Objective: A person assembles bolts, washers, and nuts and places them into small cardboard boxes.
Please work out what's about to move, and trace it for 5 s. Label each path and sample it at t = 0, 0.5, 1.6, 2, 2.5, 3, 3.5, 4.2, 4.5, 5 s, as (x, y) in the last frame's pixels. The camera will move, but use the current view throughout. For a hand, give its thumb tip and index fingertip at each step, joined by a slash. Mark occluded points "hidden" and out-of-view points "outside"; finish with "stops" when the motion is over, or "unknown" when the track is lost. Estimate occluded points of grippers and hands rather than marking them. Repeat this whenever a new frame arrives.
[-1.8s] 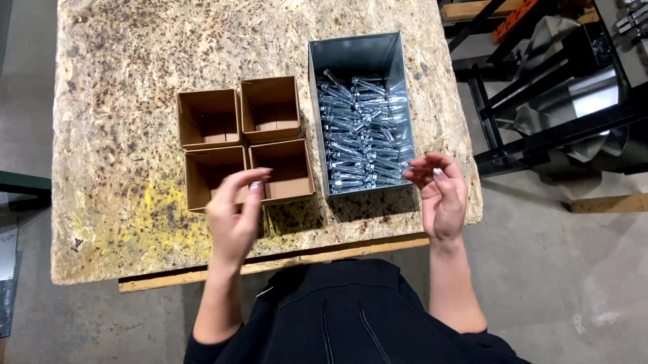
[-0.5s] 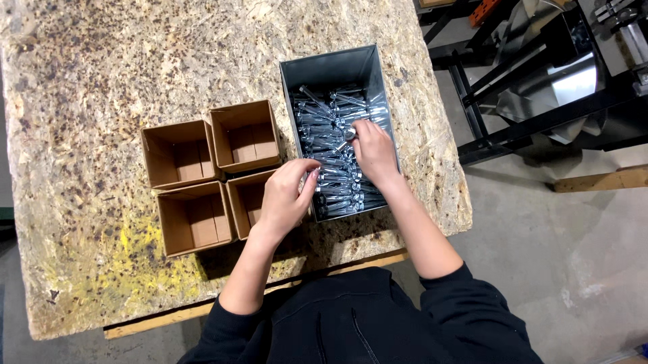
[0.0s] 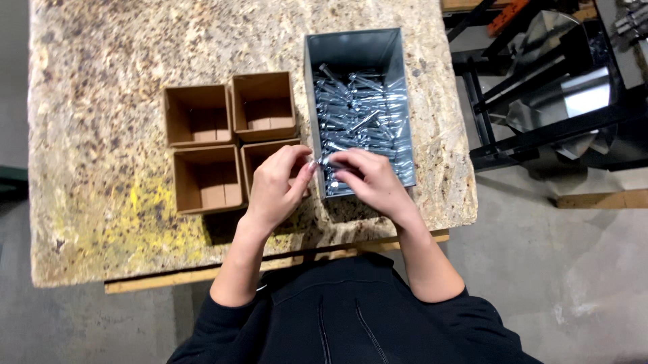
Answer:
silver threaded bolt: (332, 164) (297, 195) (300, 192) (265, 192) (223, 186) (222, 180) stops
silver anchor sleeve: (334, 165) (298, 195) (303, 192) (270, 192) (228, 186) (225, 181) stops
small silver nut: (321, 162) hidden (287, 186) (249, 187) (205, 180) stops
flat silver washer: (324, 162) hidden (290, 185) (256, 187) (217, 181) (215, 177) stops
left hand: (312, 163)/(310, 152) (287, 184)/(280, 206) (283, 188)/(286, 176) (249, 192)/(247, 181) (205, 181)/(204, 174) (204, 167)/(198, 173) (204, 157)/(195, 183) (203, 162)/(207, 179) (206, 175)/(206, 169) (206, 174)/(205, 168)
right hand: (333, 170)/(328, 159) (296, 200)/(291, 193) (297, 190)/(288, 188) (261, 190)/(252, 189) (222, 186)/(215, 182) (217, 179)/(210, 175) (217, 179)/(210, 174) (219, 183)/(212, 178) stops

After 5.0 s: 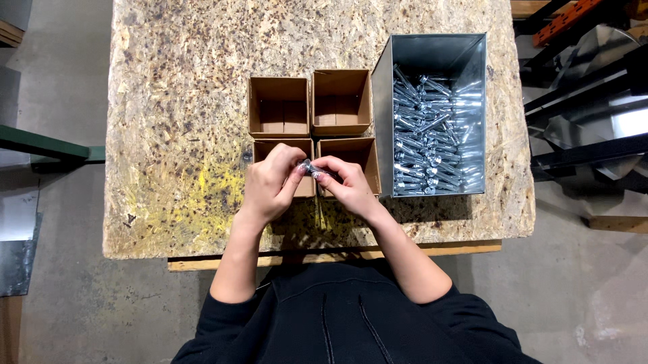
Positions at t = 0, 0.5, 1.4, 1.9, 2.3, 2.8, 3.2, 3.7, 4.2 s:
silver threaded bolt: (316, 171) (323, 167) (343, 158) (330, 164) (328, 170) (365, 152) (351, 167) (329, 172) (324, 167)
silver anchor sleeve: (319, 172) (325, 168) (345, 159) (332, 165) (330, 171) (367, 155) (350, 168) (325, 172) (303, 165)
small silver nut: (303, 166) (281, 151) (288, 112) hidden hidden hidden hidden hidden hidden
flat silver washer: (307, 167) (315, 163) (336, 153) (323, 160) (319, 167) (337, 108) (335, 117) stops
left hand: (305, 164)/(303, 158) (291, 148)/(284, 152) (288, 116)/(287, 105) (313, 163)/(316, 141) (322, 174)/(323, 158) (346, 117)/(343, 97) (340, 173)/(342, 154) (322, 182)/(323, 170) (300, 173)/(296, 167)
right hand: (315, 172)/(308, 168) (324, 169)/(316, 164) (343, 158)/(336, 151) (331, 163)/(323, 157) (324, 169)/(317, 168) (368, 155)/(362, 147) (347, 167)/(342, 158) (332, 167)/(327, 170) (341, 170)/(331, 172)

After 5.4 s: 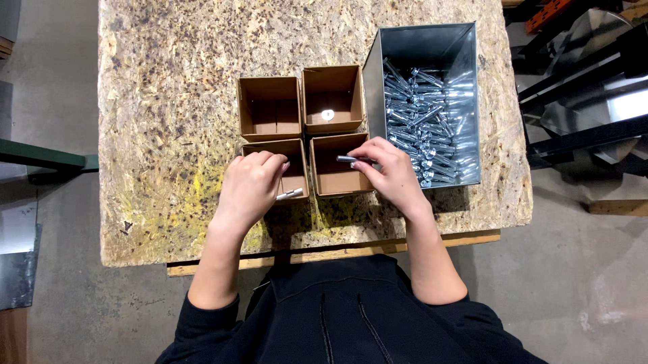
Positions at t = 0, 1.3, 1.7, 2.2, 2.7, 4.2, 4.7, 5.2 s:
silver threaded bolt: (350, 160) (336, 186) stops
silver threaded bolt: hidden hidden hidden hidden (401, 114) (289, 154) (265, 152) (267, 140)
silver anchor sleeve: hidden hidden hidden hidden (403, 115) (287, 156) (264, 155) (266, 143)
small silver nut: hidden hidden hidden hidden (396, 112) (297, 147) (275, 141) (276, 128)
flat silver washer: hidden hidden hidden hidden (398, 113) (296, 150) (273, 144) (275, 132)
left hand: (282, 169)/(284, 164) (316, 167)/(317, 167) (382, 151)/(384, 148) (414, 136)/(414, 134) (403, 129)/(404, 125) (300, 157)/(285, 165) (280, 153)/(270, 136) (281, 141)/(272, 129)
right hand: (354, 164)/(349, 156) (385, 157)/(379, 153) (447, 134)/(442, 129) (397, 118)/(394, 109) (402, 122)/(400, 114) (297, 142)/(296, 140) (275, 140)/(266, 128) (275, 127)/(270, 121)

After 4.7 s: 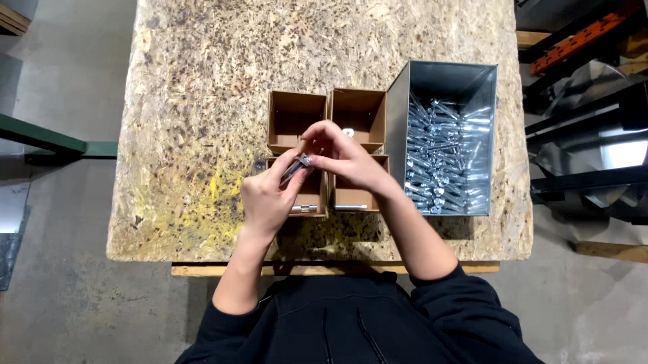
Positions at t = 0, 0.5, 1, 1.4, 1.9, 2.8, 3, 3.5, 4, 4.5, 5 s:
silver threaded bolt: (295, 168) (296, 156) (287, 150) (286, 150) (287, 151) (283, 150) (285, 151) (287, 149) (295, 144) (285, 142) (315, 148)
silver anchor sleeve: (293, 170) (294, 158) (286, 152) (284, 151) (285, 152) (283, 151) (285, 153) (285, 150) (294, 145) (285, 144) (314, 149)
small silver nut: (306, 159) (307, 146) (295, 138) (298, 138) (298, 141) (293, 136) (292, 137) hidden hidden hidden hidden
flat silver washer: (303, 161) (304, 149) (293, 141) (294, 142) (294, 143) (291, 141) (291, 141) (296, 140) (330, 112) (343, 116) (355, 120)
left hand: (308, 170)/(301, 153) (309, 158)/(302, 145) (300, 151)/(293, 139) (302, 148)/(295, 136) (299, 151)/(292, 139) (298, 152)/(291, 139) (299, 152)/(291, 140) (298, 150)/(289, 138) (309, 149)/(300, 139) (293, 144)/(290, 144) (321, 150)/(321, 146)
right hand: (307, 158)/(300, 145) (307, 144)/(302, 138) (295, 136)/(295, 134) (298, 137)/(295, 133) (299, 139)/(295, 134) (294, 138)/(289, 123) (293, 135)/(293, 136) (300, 128)/(299, 110) (330, 120)/(327, 105) (363, 118)/(365, 96) (325, 169)/(317, 146)

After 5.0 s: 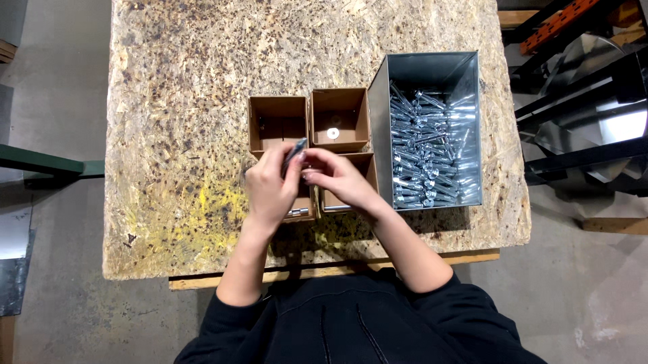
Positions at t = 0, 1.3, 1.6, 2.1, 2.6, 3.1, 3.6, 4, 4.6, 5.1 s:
silver threaded bolt: (294, 153) (313, 188) (334, 165) (354, 155) (360, 155) (365, 160) (359, 173) (342, 189) (340, 198) (338, 201)
silver anchor sleeve: (292, 155) (306, 187) (283, 182) (295, 196) (284, 207) stops
left hand: (300, 154)/(299, 150) (299, 194)/(300, 188) (274, 191)/(277, 187) (289, 203)/(287, 196) (264, 175)/(266, 173) (291, 213)/(289, 209) (271, 182)/(284, 176) (266, 185)/(279, 177) (312, 189)/(320, 183) (333, 192)/(341, 185)
right hand: (305, 173)/(295, 151) (314, 189)/(302, 182) (350, 171)/(338, 166) (369, 156)/(356, 152) (374, 158)/(362, 154) (378, 161)/(367, 157) (374, 170)/(365, 165) (406, 161)/(404, 151) (348, 188)/(345, 186) (366, 192)/(356, 183)

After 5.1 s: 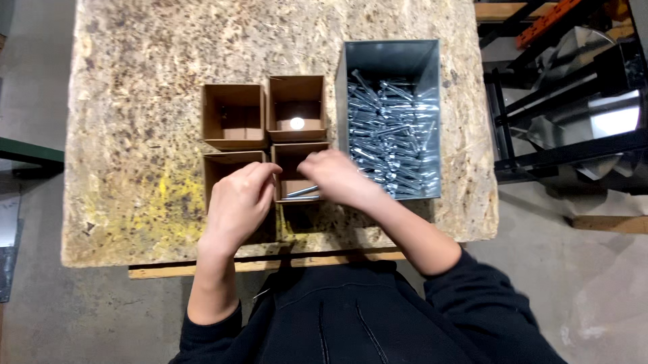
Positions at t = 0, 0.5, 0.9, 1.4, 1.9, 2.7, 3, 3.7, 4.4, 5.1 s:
silver anchor bolt with sleeve and washer: hidden hidden hidden (386, 159) (254, 157) (246, 142) (257, 132) (249, 138) (271, 123) (290, 140)
small silver nut: hidden hidden hidden (378, 157) (241, 149) (231, 138) (241, 129) (234, 134) (212, 110) hidden
left hand: (272, 181)/(281, 174) (381, 175)/(391, 165) (391, 174)/(397, 160) (334, 151)/(339, 142) (242, 153)/(235, 161) (230, 142)/(231, 130) (240, 134)/(240, 123) (233, 118)/(228, 140) (221, 114)/(212, 115) (277, 147)/(281, 127)
right hand: (322, 183)/(311, 174) (402, 180)/(402, 170) (397, 175)/(400, 168) (389, 163)/(380, 155) (250, 163)/(241, 155) (244, 146)/(237, 143) (257, 138)/(249, 133) (249, 142)/(241, 136) (268, 130)/(262, 122) (287, 145)/(283, 140)

